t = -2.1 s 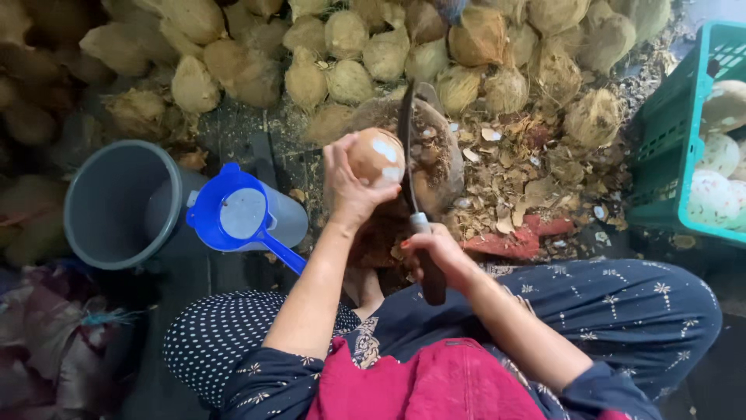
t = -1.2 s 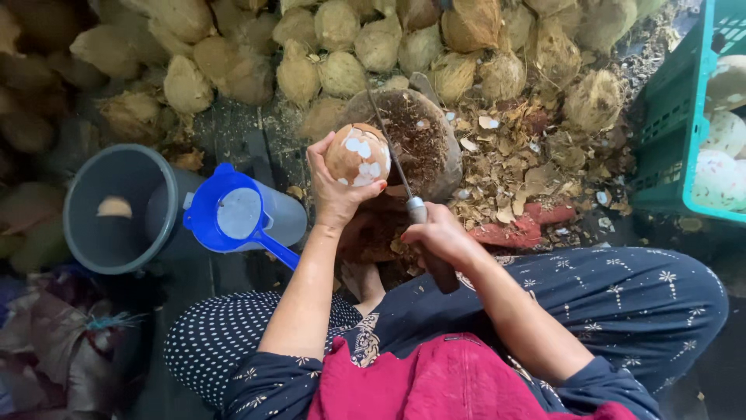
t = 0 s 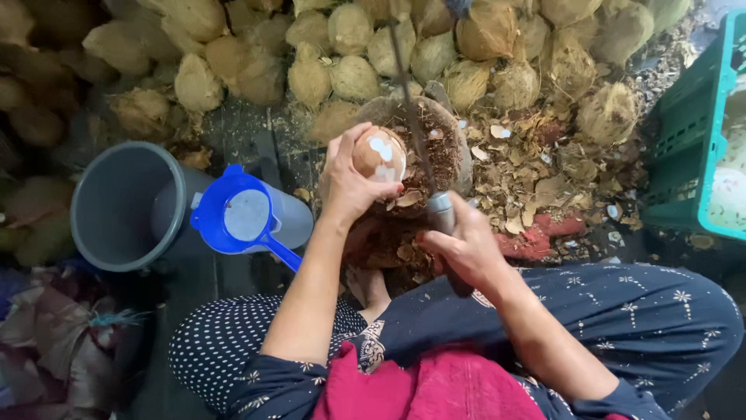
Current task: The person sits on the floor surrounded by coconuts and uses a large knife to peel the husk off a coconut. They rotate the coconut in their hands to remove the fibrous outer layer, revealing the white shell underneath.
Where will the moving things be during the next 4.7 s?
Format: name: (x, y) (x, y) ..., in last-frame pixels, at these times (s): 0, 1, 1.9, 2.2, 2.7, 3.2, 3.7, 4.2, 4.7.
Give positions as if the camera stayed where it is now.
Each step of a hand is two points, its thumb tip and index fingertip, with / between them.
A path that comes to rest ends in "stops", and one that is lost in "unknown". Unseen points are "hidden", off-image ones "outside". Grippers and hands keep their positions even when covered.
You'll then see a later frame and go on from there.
large curved knife with wooden handle: (428, 169) (421, 178) (403, 180) (418, 177) (427, 167) (418, 170) (417, 171) (415, 157) (421, 156)
left hand: (405, 190)/(366, 124) (398, 188)/(366, 122) (390, 188)/(357, 119) (392, 191)/(371, 123) (391, 189)/(384, 119) (393, 187)/(384, 120) (390, 188)/(374, 116) (402, 179)/(386, 150) (398, 174)/(391, 118)
right hand: (417, 236)/(428, 220) (410, 234)/(417, 228) (394, 232)/(404, 239) (409, 233)/(417, 224) (413, 223)/(424, 213) (407, 229)/(416, 225) (405, 224)/(410, 224) (417, 223)/(431, 212) (415, 236)/(428, 222)

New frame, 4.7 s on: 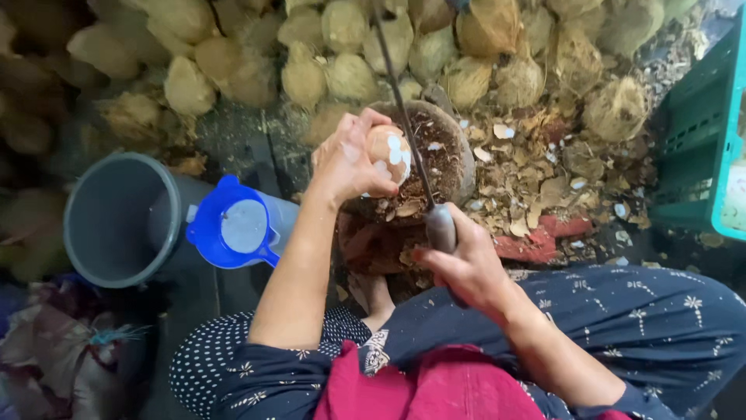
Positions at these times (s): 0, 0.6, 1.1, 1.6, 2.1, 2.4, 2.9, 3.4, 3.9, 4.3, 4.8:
partly peeled brown and white coconut: (385, 156) (394, 154) (379, 159) (399, 159) (399, 162) (398, 164) (389, 170) (381, 160) (395, 173) stops
large curved knife with wooden handle: (420, 167) (462, 166) (434, 186) (450, 161) (450, 163) (430, 184) (437, 198) (432, 200) (434, 201) (431, 185) (440, 185)
left hand: (396, 187)/(388, 128) (401, 184)/(395, 126) (399, 192)/(376, 125) (413, 192)/(399, 132) (411, 192)/(399, 134) (407, 198)/(401, 133) (410, 203)/(382, 136) (408, 191)/(375, 127) (412, 216)/(390, 143) stops
right hand: (416, 251)/(430, 235) (427, 250)/(443, 242) (422, 241)/(431, 237) (427, 244)/(444, 235) (426, 247)/(441, 236) (416, 248)/(425, 241) (436, 264)/(441, 256) (427, 261)/(433, 253) (430, 260)/(436, 244) (427, 254)/(435, 236) (425, 264)/(443, 258)

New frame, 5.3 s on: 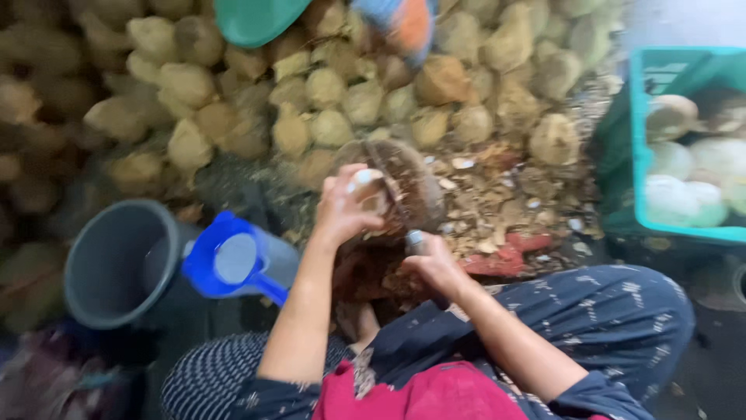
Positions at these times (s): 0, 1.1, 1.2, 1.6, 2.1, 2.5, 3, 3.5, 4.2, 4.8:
large curved knife with wooden handle: (404, 219) (400, 214) (402, 216) (408, 216) (402, 224) (406, 221) (411, 231) (402, 218) (419, 185) (417, 186)
left hand: (384, 228)/(363, 170) (385, 228)/(355, 174) (385, 229)/(353, 175) (387, 223)/(347, 173) (386, 224)/(347, 173) (385, 225)/(355, 178) (385, 220)/(349, 166) (391, 229)/(363, 174) (384, 228)/(359, 161) (376, 223)/(366, 160)
right hand: (402, 266)/(406, 256) (398, 261)/(415, 257) (399, 262)/(413, 259) (403, 261)/(415, 259) (405, 288)/(409, 270) (403, 275)/(414, 269) (402, 275)/(410, 264) (400, 274)/(406, 264) (409, 263)/(417, 257) (401, 268)/(416, 260)

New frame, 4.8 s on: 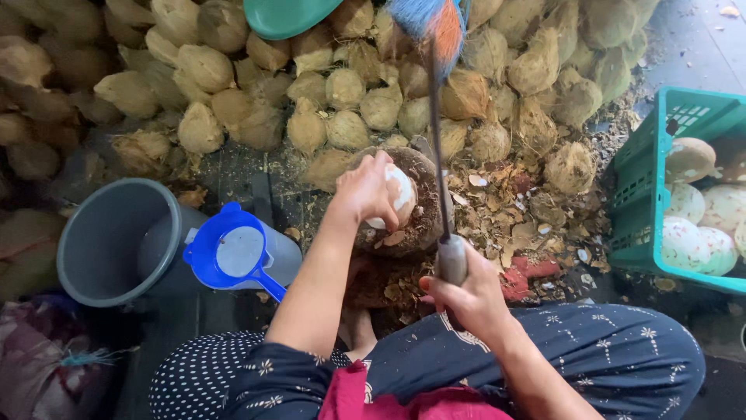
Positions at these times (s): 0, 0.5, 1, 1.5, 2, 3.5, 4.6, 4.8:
partly peeled brown and white coconut: (393, 194) (387, 195) (382, 196) (388, 204) (394, 196) (372, 202) (379, 198) (383, 198)
large curved knife with wooden handle: (444, 201) (441, 201) (432, 219) (422, 230) (468, 204) (438, 217) (418, 226) (406, 210)
left hand: (392, 230)/(389, 165) (396, 227)/(384, 169) (392, 231)/(382, 166) (399, 236)/(387, 181) (404, 228)/(397, 176) (378, 236)/(377, 178) (395, 228)/(378, 176) (397, 225)/(385, 177)
right hand: (418, 282)/(434, 276) (423, 285)/(433, 277) (420, 274)/(426, 273) (418, 285)/(424, 278) (419, 270)/(427, 272) (422, 276)/(430, 275) (411, 288)/(417, 273) (407, 273)/(416, 259)

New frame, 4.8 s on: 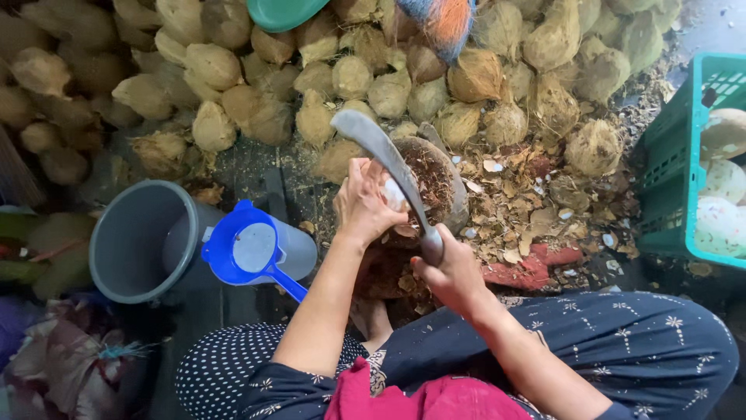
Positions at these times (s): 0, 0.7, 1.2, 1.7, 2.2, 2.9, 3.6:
large curved knife with wooden handle: (414, 201) (400, 211) (427, 225) (432, 211) (422, 207) (425, 227) (430, 194)
left hand: (404, 216)/(390, 168) (399, 211)/(389, 162) (408, 227)/(381, 162) (410, 215)/(399, 163) (399, 224)/(395, 165) (403, 225)/(375, 160) (404, 215)/(394, 158)
right hand: (416, 264)/(426, 250) (406, 278)/(413, 260) (423, 279)/(429, 272) (423, 271)/(430, 261) (417, 261)/(426, 256) (421, 286)/(427, 276) (425, 262)/(444, 255)

